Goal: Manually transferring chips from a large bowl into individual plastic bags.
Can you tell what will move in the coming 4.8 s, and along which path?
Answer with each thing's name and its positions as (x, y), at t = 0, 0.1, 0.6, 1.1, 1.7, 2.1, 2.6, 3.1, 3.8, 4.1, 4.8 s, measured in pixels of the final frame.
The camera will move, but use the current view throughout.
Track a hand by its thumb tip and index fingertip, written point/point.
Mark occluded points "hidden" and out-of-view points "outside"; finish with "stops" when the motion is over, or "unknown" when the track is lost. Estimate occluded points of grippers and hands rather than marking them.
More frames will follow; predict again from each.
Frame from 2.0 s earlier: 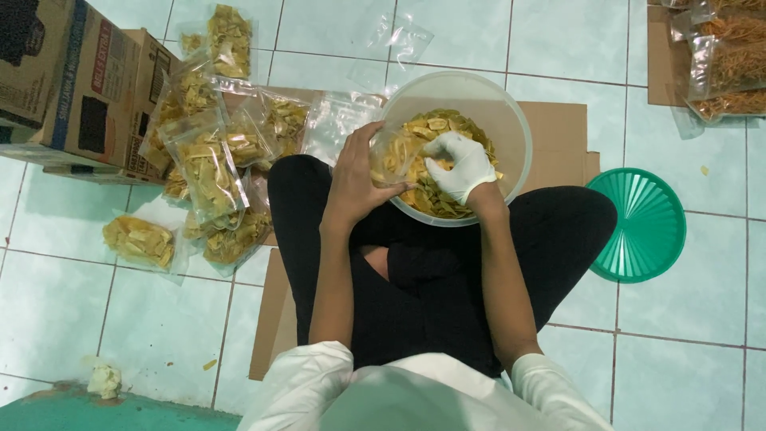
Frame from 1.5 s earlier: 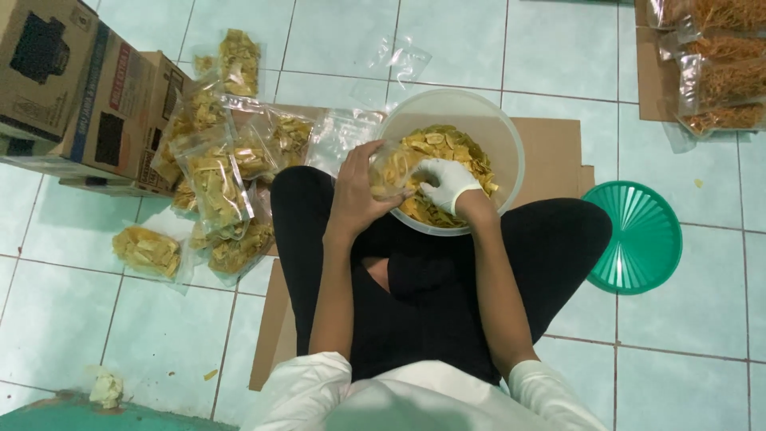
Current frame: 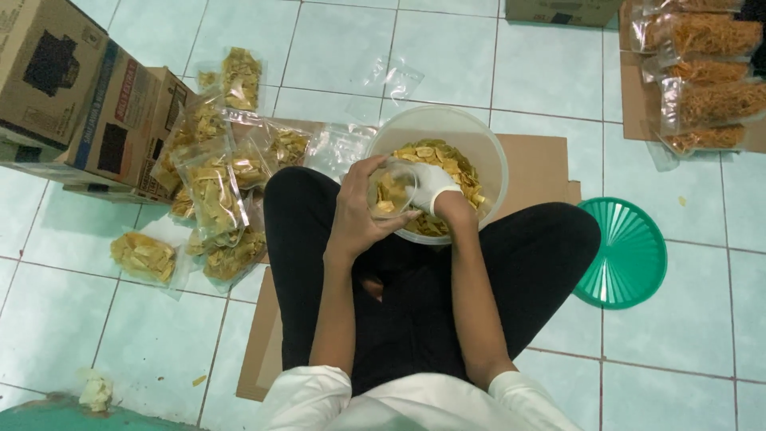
clear plastic bag of chips: (391, 192) (391, 192) (384, 181) (388, 164) (386, 175) (388, 176) (386, 184) (386, 181) (382, 183) stops
left hand: (419, 215)/(387, 158) (419, 214)/(386, 156) (411, 200)/(376, 145) (409, 188)/(388, 128) (408, 198)/(380, 143) (408, 201)/(379, 145) (406, 210)/(384, 156) (406, 208)/(380, 151) (403, 209)/(376, 152) (400, 211)/(374, 156) (401, 212)/(375, 160)
right hand: (403, 191)/(395, 181) (403, 191)/(395, 180) (409, 186)/(399, 179) (433, 161)/(427, 148) (393, 163)/(394, 147) (420, 152)/(418, 144) (419, 238)/(427, 219) (424, 226)/(428, 219) (446, 148)/(447, 136) (439, 158)/(431, 147) (395, 176)/(388, 157)

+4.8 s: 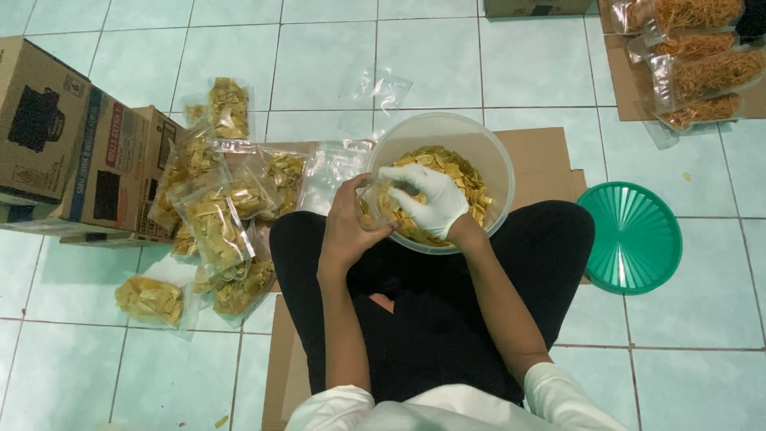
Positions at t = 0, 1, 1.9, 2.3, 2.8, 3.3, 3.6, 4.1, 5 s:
right hand: (391, 192)/(382, 174) (418, 235)/(415, 219) (409, 227)/(408, 215) (406, 215)/(403, 209) (404, 199)/(403, 196) (400, 173)/(397, 165) (388, 186)/(385, 177) (410, 207)/(411, 191) (409, 221)/(407, 217)

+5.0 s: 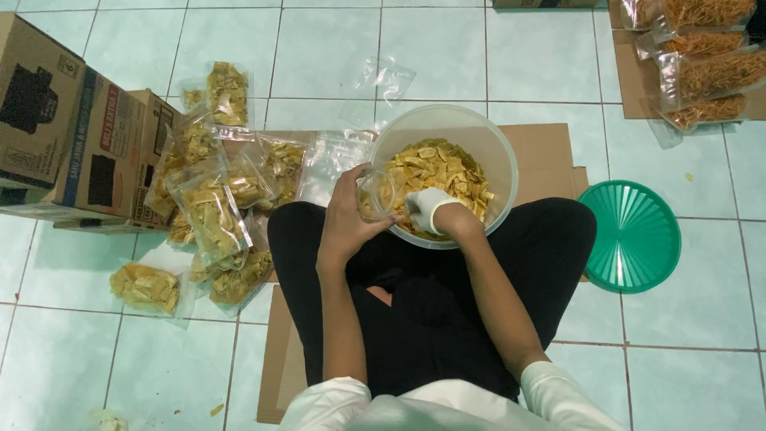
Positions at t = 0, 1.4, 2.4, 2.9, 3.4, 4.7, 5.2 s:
right hand: (411, 216)/(409, 212) (403, 167)/(408, 155) (401, 230)/(404, 207) (409, 227)/(399, 208) (397, 216)/(394, 197) (398, 171)/(400, 153) (410, 171)/(404, 152)

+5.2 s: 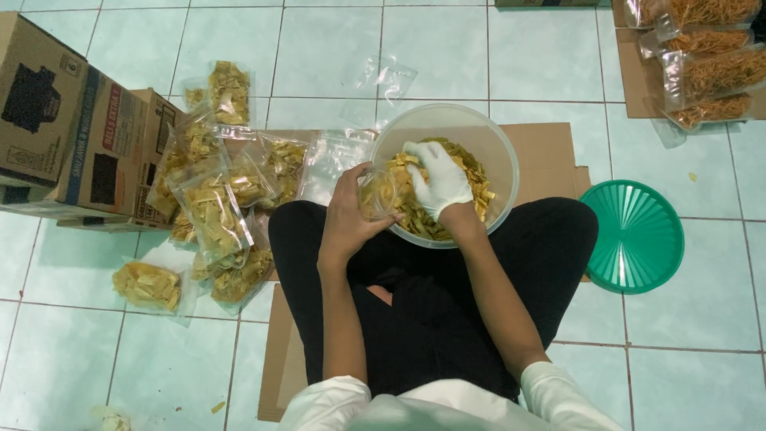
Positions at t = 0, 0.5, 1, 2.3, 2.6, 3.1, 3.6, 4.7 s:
right hand: (411, 169)/(405, 149) (412, 230)/(406, 210) (408, 208)/(400, 195) (411, 185)/(402, 179) (406, 176)/(398, 168) (403, 167)/(404, 154) (415, 176)/(419, 147) (421, 209)/(414, 202)

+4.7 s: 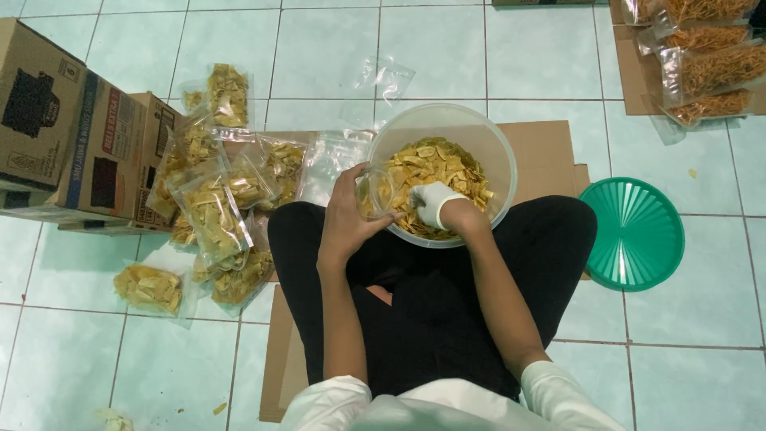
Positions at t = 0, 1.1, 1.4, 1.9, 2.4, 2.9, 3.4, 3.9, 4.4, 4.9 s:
right hand: (419, 209)/(412, 203) (419, 156)/(416, 144) (419, 162)/(409, 154) (413, 169)/(394, 144) (447, 224)/(452, 212) (441, 224)/(448, 214) (433, 211)/(426, 196) (428, 195)/(426, 187) (419, 171)/(416, 159) (396, 175)/(398, 160)

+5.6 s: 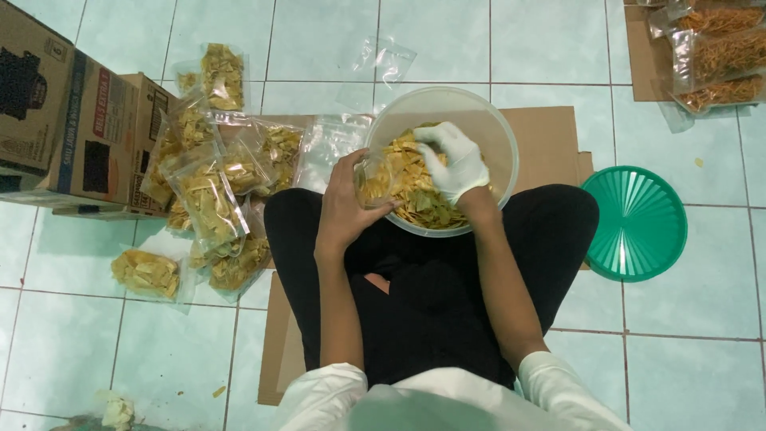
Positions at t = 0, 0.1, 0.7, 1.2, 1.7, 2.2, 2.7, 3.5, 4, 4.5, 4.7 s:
clear plastic bag of chips: (377, 180) (377, 179) (377, 179) (378, 178) (378, 179) (378, 178) (378, 178) (348, 192) (373, 184) stops
left hand: (400, 206)/(367, 152) (401, 205)/(367, 153) (400, 205)/(368, 152) (400, 206)/(368, 152) (401, 206)/(369, 152) (402, 203)/(370, 151) (401, 204)/(368, 152) (374, 190)/(328, 142) (398, 204)/(364, 146) (401, 209)/(367, 151) (400, 211)/(367, 149)
right hand: (421, 145)/(412, 133) (428, 168)/(426, 148) (421, 215)/(422, 209) (419, 171)/(415, 167) (404, 155)/(412, 141) (403, 156)/(395, 142) (408, 220)/(410, 198) (418, 192)/(405, 178) (411, 165)/(405, 162) (405, 172)/(380, 165) (402, 177)/(377, 151)

